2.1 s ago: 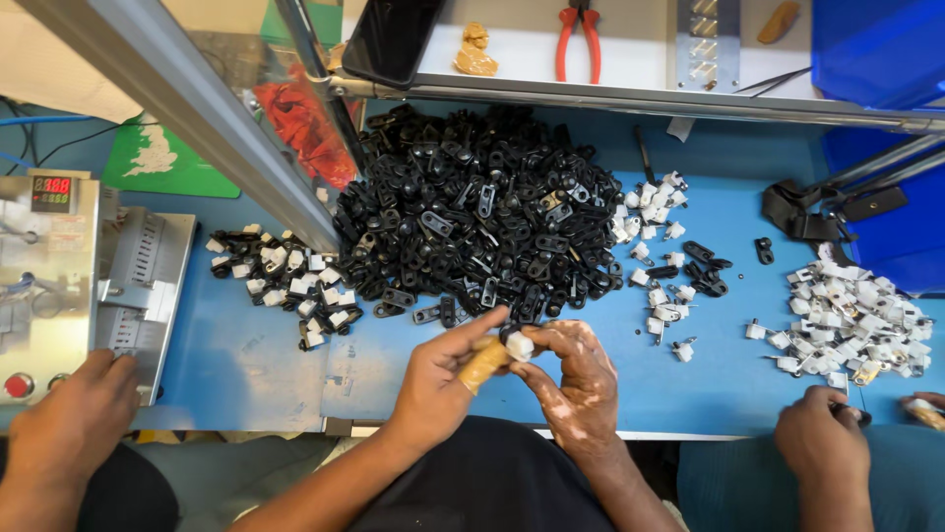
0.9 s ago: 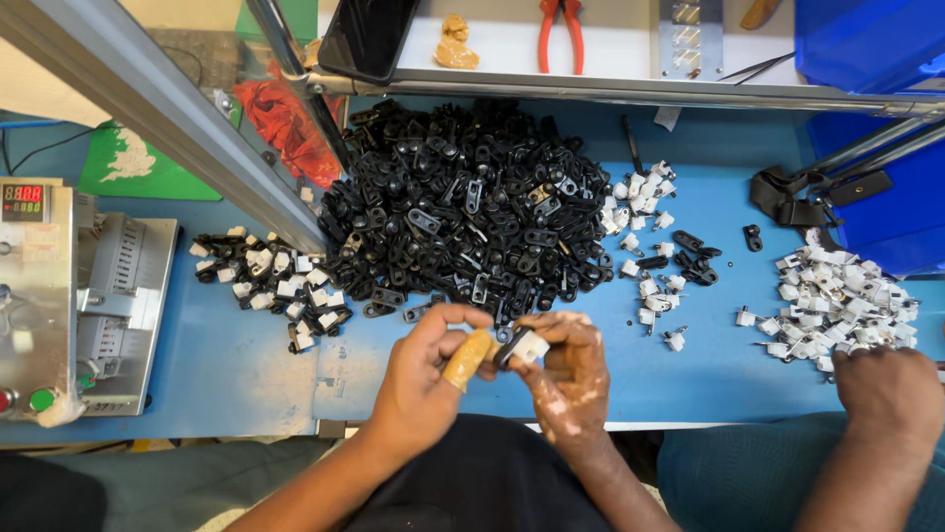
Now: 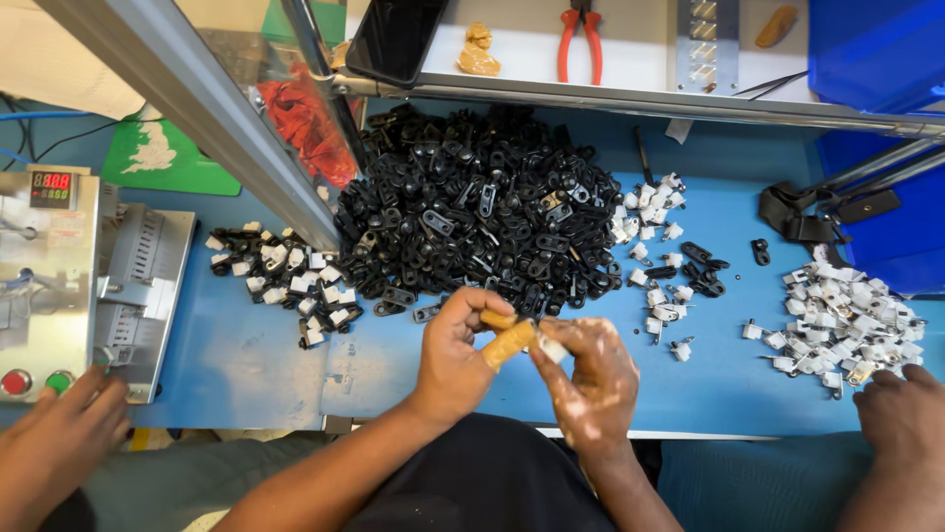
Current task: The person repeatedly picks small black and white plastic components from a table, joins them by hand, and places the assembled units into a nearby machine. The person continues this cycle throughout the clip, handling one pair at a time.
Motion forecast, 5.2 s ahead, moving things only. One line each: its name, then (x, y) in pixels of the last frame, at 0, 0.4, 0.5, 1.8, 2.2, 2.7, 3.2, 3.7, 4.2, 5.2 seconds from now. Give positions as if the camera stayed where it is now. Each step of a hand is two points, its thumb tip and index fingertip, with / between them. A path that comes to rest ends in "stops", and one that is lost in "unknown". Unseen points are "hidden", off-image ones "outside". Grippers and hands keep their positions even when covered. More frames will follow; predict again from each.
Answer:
white plastic switch block: (551, 349) (504, 362) (504, 360) (424, 280) hidden hidden hidden hidden hidden hidden
black plastic link plate: (530, 327) (506, 316) (516, 329) (440, 283) hidden hidden hidden hidden hidden hidden
white plastic switch block: hidden hidden hidden hidden hidden hidden hidden (548, 341) (508, 329) hidden
black plastic link plate: hidden hidden hidden hidden hidden hidden hidden (441, 328) (468, 342) (418, 323)
handful of white plastic blocks: (666, 307) (666, 307) (666, 307) (666, 307) (665, 294) (590, 337) (455, 369) stops
left hand: (528, 337)/(513, 309) (508, 336)/(500, 310) (497, 332)/(496, 311) (391, 310)/(402, 273) (355, 263)/(345, 247) (544, 331)/(559, 320) (486, 322)/(482, 307) (444, 343)/(445, 320) (461, 336)/(474, 325) (440, 288)/(443, 294)
right hand: (530, 353)/(545, 333) (503, 371)/(519, 345) (501, 368)/(517, 345) (575, 309)/(590, 289) (649, 288)/(680, 266) (581, 325)/(593, 316) (584, 296)/(609, 289) (543, 342)/(554, 338) (512, 340)/(517, 322) (718, 370)/(715, 358)

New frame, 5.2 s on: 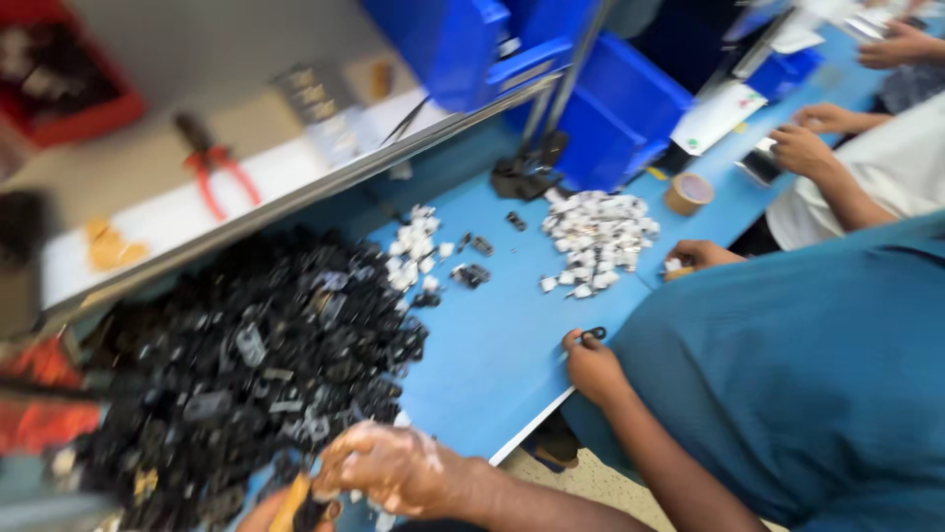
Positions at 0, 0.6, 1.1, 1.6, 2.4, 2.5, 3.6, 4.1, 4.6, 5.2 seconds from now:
white plastic switch block: hidden (326, 491) (312, 509) outside outside outside outside outside outside outside
black plastic link plate: (307, 513) (306, 486) (293, 504) outside outside outside outside outside outside outside
left hand: (306, 461)/(316, 460) outside/(290, 471) (318, 513)/(301, 475) outside/(282, 496) outside/(194, 522) outside/(192, 530) (245, 529)/(232, 507) (209, 516)/(226, 501) outside (181, 528)/(180, 514)
right hand: (578, 338)/(569, 331) (347, 507)/(343, 465) (334, 518)/(338, 484) outside/(318, 507) outside/(239, 530) outside/(233, 529) outside/(265, 521) outside/(263, 483) (335, 521)/(320, 447) (291, 528)/(277, 518)

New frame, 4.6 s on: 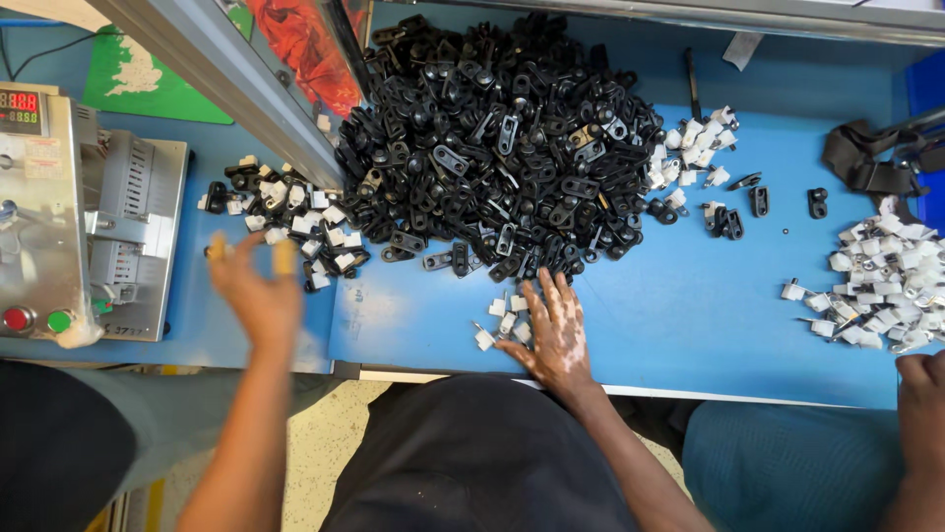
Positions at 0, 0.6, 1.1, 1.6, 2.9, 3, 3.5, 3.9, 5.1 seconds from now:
white plastic switch block: (325, 305) (163, 285) (163, 285) (163, 285) hidden hidden hidden hidden hidden
black plastic link plate: (330, 291) (169, 274) (169, 274) (169, 274) hidden hidden hidden hidden hidden
white plastic switch block: hidden hidden (536, 299) (513, 301) (517, 299) (519, 299) (520, 307) (556, 307) (653, 336)
black plastic link plate: hidden (433, 265) (451, 274) (491, 306) (497, 304) (500, 298) (501, 323) (533, 305) (652, 304)
left hand: (285, 247)/(259, 238) (418, 263)/(420, 252) (437, 281)/(444, 253) (478, 310)/(494, 297) (476, 330)/(497, 284) (490, 331)/(509, 278) (494, 300)/(492, 283) (509, 299)/(509, 271) (648, 313)/(636, 285)
right hand: (500, 346)/(530, 286) (487, 331)/(482, 315) (537, 292)/(536, 285) (502, 316)/(512, 288) (507, 314)/(516, 291) (510, 324)/(525, 290) (503, 325)/(531, 296) (528, 321)/(567, 290) (640, 357)/(660, 324)

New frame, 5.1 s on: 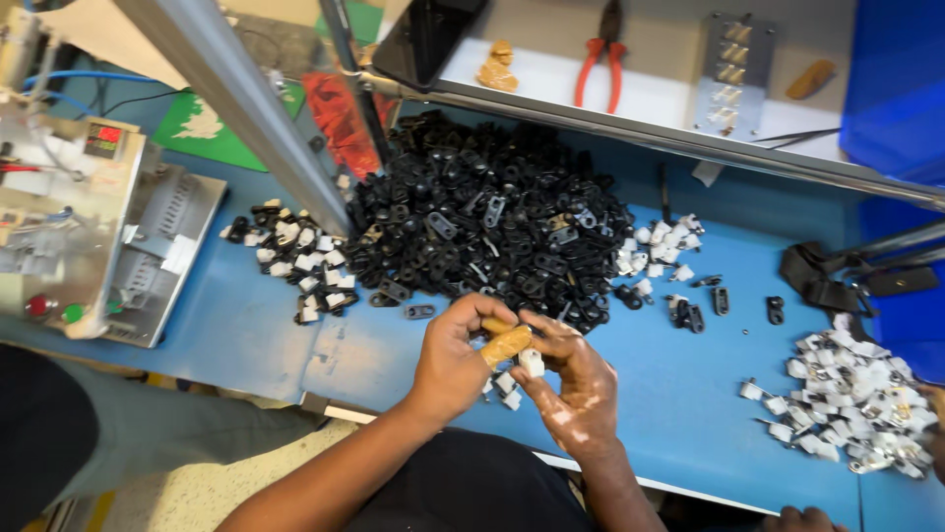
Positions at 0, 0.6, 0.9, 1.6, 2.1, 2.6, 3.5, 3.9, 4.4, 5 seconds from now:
white plastic switch block: (532, 362) (455, 390) (441, 368) (424, 322) (334, 297) (255, 276) stops
black plastic link plate: (530, 334) (473, 367) (459, 353) (438, 326) (335, 302) (245, 281) stops
left hand: (521, 338)/(515, 315) (392, 357)/(392, 335) (366, 323)/(368, 292) (333, 292)/(353, 278) (284, 263)/(267, 244) (382, 325)/(384, 307) (397, 297)/(411, 319) (392, 309)/(403, 286) (406, 285)/(412, 271) (406, 305)/(410, 275)
right hand: (512, 373)/(529, 348) (367, 395)/(418, 341) (353, 369)/(404, 311) (377, 303)/(412, 263) (387, 366)/(382, 349) (423, 338)/(435, 320) (421, 320)/(414, 302) (412, 305)/(420, 290) (407, 311)/(423, 288) (430, 310)/(452, 282)

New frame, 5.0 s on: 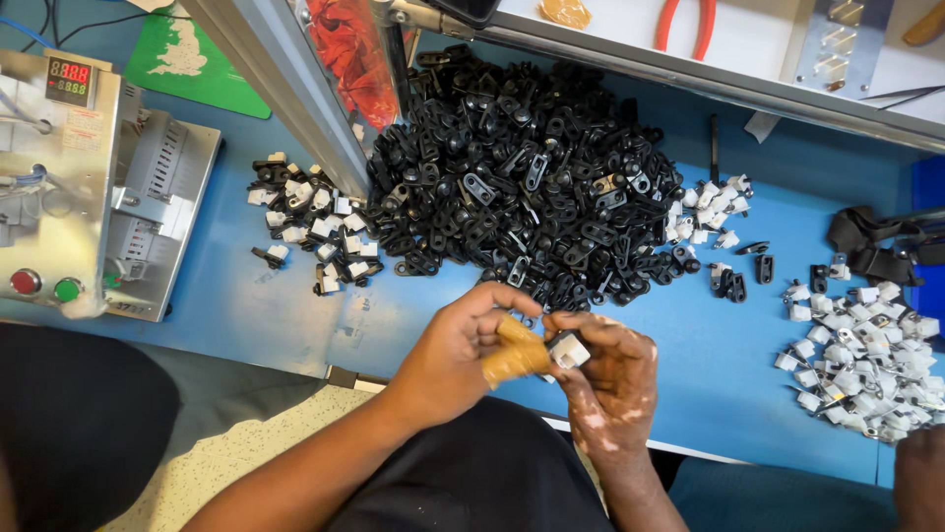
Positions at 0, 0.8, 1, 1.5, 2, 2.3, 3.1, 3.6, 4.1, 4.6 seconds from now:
white plastic switch block: hidden hidden hidden hidden hidden hidden (509, 336) (536, 355) (518, 385) (530, 370)
black plastic link plate: hidden hidden hidden hidden hidden hidden (425, 271) (481, 367) (498, 379) (516, 370)
left hand: (529, 365)/(529, 322) (533, 390)/(509, 383) (521, 399)/(512, 376) (546, 407)/(541, 356) (504, 391)/(522, 368) (472, 362)/(483, 337) (416, 282)/(409, 272) (471, 355)/(487, 353) (492, 361)/(506, 368) (495, 382)/(510, 342)
right hand: (554, 367)/(588, 336) (552, 387)/(572, 379) (548, 401)/(567, 383) (533, 416)/(562, 401) (494, 430)/(540, 415) (469, 407)/(501, 352) (507, 345)/(512, 332) (529, 369)/(531, 352) (536, 392)/(527, 377) (524, 384)/(540, 353)

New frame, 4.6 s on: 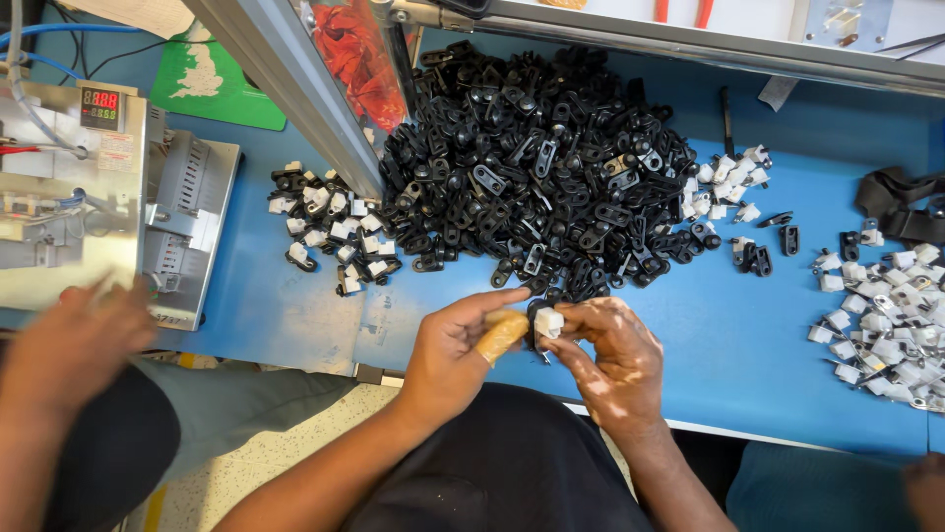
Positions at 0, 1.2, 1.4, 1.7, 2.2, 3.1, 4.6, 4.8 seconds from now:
white plastic switch block: (548, 322) (615, 345) (625, 333) (599, 381) (549, 432) hidden hidden hidden
black plastic link plate: (534, 324) (591, 336) (594, 320) (586, 350) (563, 402) hidden hidden hidden
white plastic switch block: hidden hidden hidden hidden hidden (535, 340) (558, 344) (564, 333)
black plastic link plate: hidden hidden hidden hidden hidden hidden (541, 346) (561, 318)
left hand: (514, 336)/(527, 298) (577, 333)/(561, 319) (564, 349)/(568, 318) (542, 359)/(555, 339) (537, 401)/(541, 374) (326, 273)/(307, 260) (534, 334)/(544, 327) (545, 356)/(547, 322)
right hand: (543, 336)/(557, 305) (589, 346)/(601, 332) (598, 339)/(611, 316) (577, 397)/(593, 358) (510, 456)/(572, 416) (535, 351)/(541, 330) (566, 352)/(563, 332) (564, 344)/(570, 319)

